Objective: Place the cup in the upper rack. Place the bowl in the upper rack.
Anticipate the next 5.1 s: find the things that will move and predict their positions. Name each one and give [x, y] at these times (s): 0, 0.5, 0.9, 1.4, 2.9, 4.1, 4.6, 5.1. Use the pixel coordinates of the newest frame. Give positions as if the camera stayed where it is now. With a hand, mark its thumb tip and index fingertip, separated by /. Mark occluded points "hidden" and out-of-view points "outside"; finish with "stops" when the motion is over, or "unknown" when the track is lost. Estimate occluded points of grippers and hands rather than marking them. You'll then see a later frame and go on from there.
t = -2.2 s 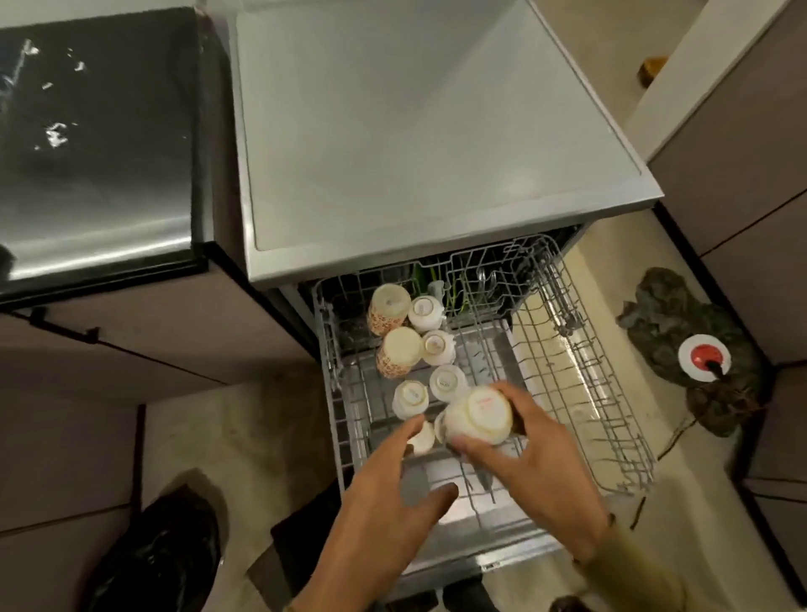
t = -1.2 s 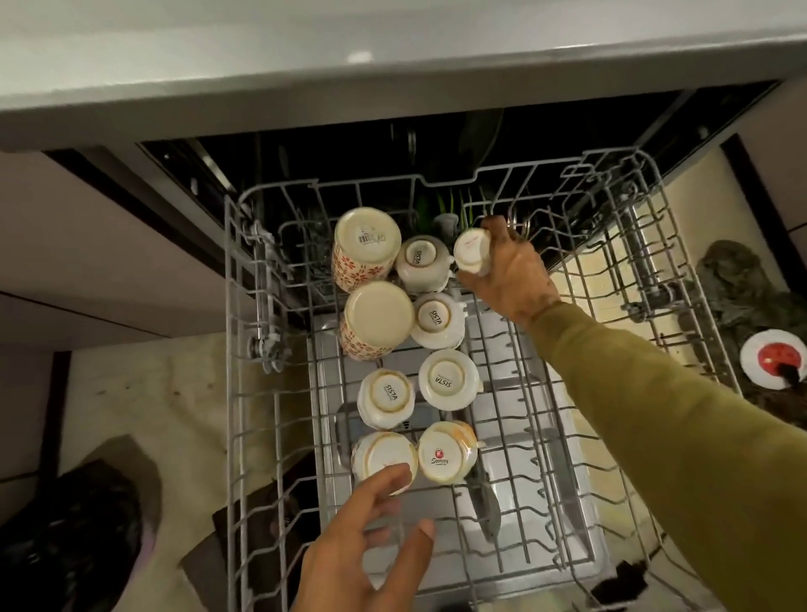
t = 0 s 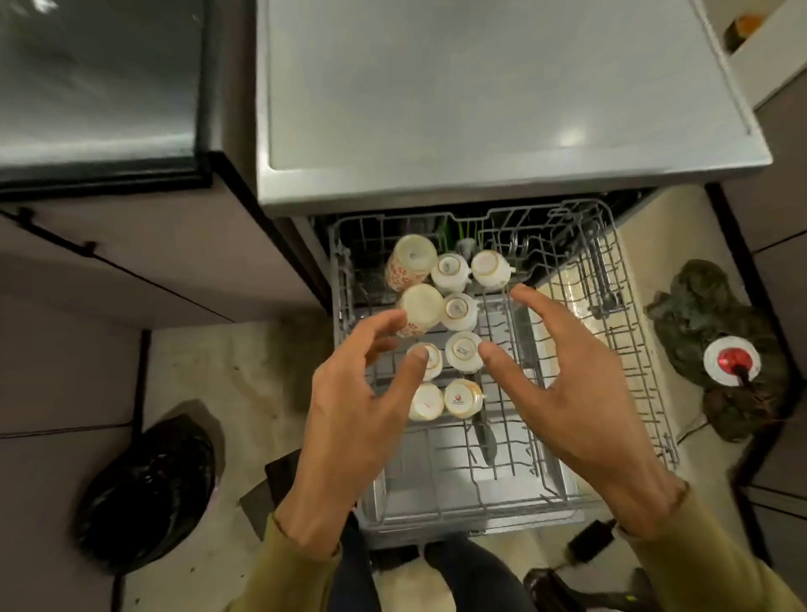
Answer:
left hand: [426, 352]/[411, 312] [34, 376]/[46, 279] outside unknown
right hand: [485, 350]/[511, 284] [136, 484]/[267, 268] unknown

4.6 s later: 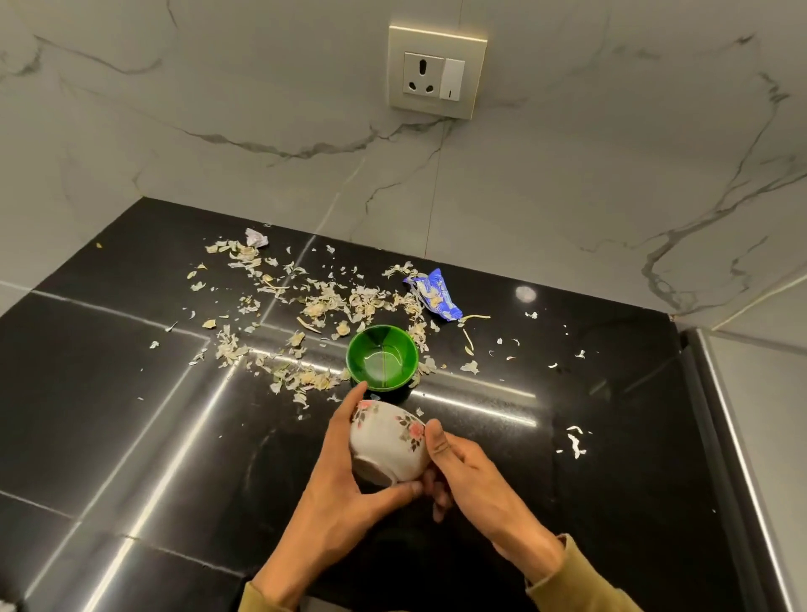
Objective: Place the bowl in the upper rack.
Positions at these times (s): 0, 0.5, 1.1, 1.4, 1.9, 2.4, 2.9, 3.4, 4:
white floral bowl: [387, 442] [318, 410] [311, 422] [341, 462] [578, 573] outside outside outside hidden
green plastic bowl: [382, 357] [382, 357] [383, 355] [437, 360] [590, 505] outside outside outside hidden
left hand: [420, 494]/[368, 386] [342, 440]/[293, 381] [325, 426]/[296, 389] [336, 476]/[324, 417] [584, 610]/[544, 504] outside outside outside unknown
right hand: [426, 423]/[403, 460] [361, 373]/[350, 410] [403, 383]/[401, 372] [451, 383]/[448, 376] [656, 511]/[586, 490] outside/[750, 588] outside outside unknown

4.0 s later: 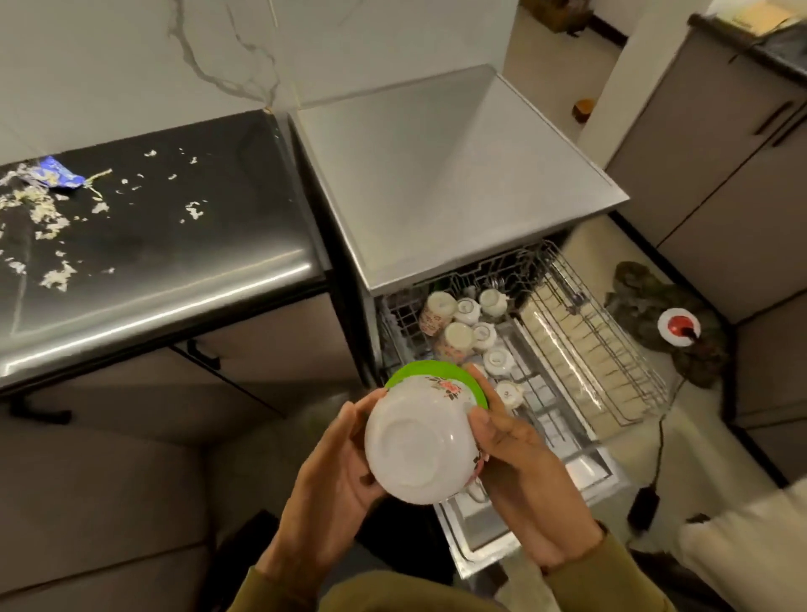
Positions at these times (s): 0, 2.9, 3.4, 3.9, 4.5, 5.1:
white floral bowl: [425, 439] [515, 326] [513, 327] [535, 325] stops
green plastic bowl: [438, 374] hidden hidden [549, 379] [570, 376] [542, 357]
right hand: [467, 413]/[431, 408] [527, 316]/[525, 319] [520, 310]/[520, 309] [558, 369]/[542, 372] [563, 405]/[575, 350] [541, 383]/[538, 335]

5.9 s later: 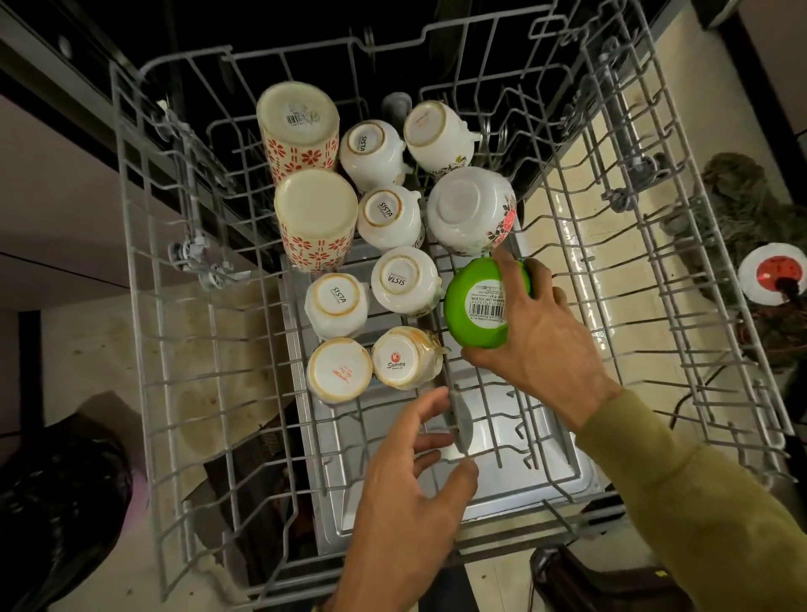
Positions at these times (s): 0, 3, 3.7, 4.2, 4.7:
green plastic bowl: [484, 303] outside stops
upper wire dishwasher rack: [435, 284] [434, 251] [414, 143] [405, 78] [379, 26]
left hand: [469, 463]/[460, 389] [321, 556]/[372, 469] [362, 371]/[372, 367] [354, 293]/[352, 282] [310, 144]/[314, 152]
right hand: [465, 357]/[498, 250] [697, 512]/[550, 438] [543, 318]/[528, 328] [501, 244]/[504, 245] [429, 155]/[431, 118]

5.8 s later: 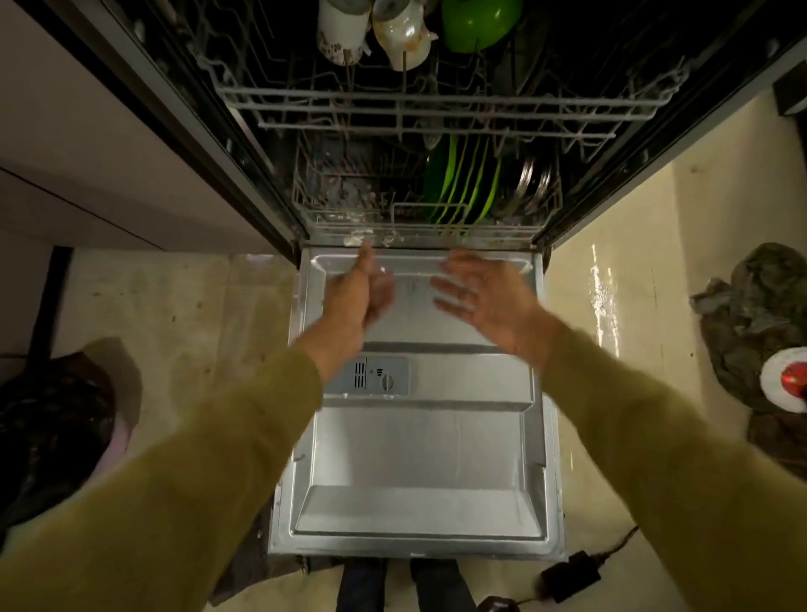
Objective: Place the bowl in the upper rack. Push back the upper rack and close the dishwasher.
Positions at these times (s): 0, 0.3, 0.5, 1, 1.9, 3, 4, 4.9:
steel dishwasher door: [420, 389] [420, 389] [420, 389] [422, 380] hidden hidden [466, 207] [465, 128]
left hand: [372, 246]/[391, 269] [383, 462]/[399, 471] [370, 536]/[386, 553] [344, 548]/[359, 552] unknown
right hand: [461, 267]/[445, 257] [441, 449]/[429, 448] [461, 518]/[448, 534] [475, 550]/[455, 552] unknown

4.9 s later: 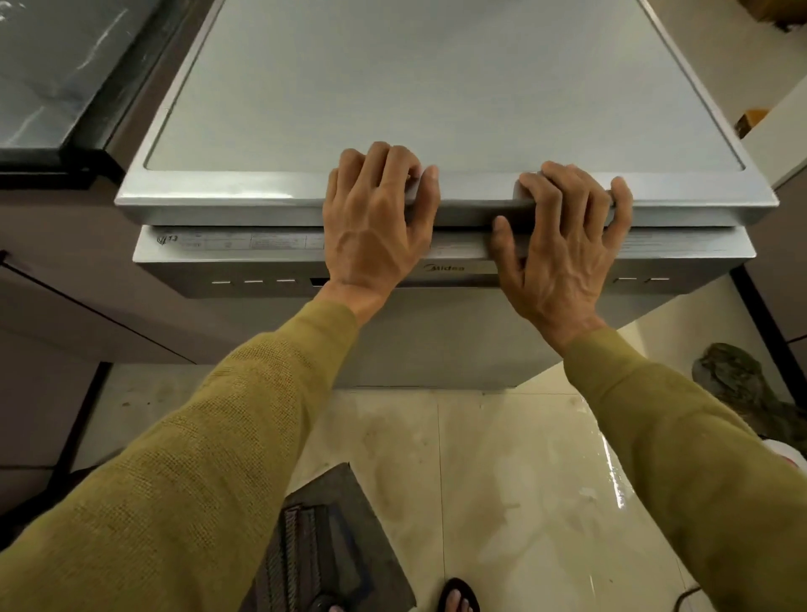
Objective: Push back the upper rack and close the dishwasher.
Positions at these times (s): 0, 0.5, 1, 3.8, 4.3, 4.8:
steel dishwasher door: [441, 290] [443, 271] [458, 278] hidden hidden hidden
left hand: [423, 166]/[403, 179] [456, 225]/[416, 176] [454, 237]/[420, 179] [361, 172]/[358, 124] [382, 113]/[333, 91] [344, 99]/[323, 64]
right hand: [502, 216]/[532, 181] [482, 232]/[533, 178] [480, 236]/[526, 190] outside [342, 37]/[353, 60] [373, 100]/[369, 93]

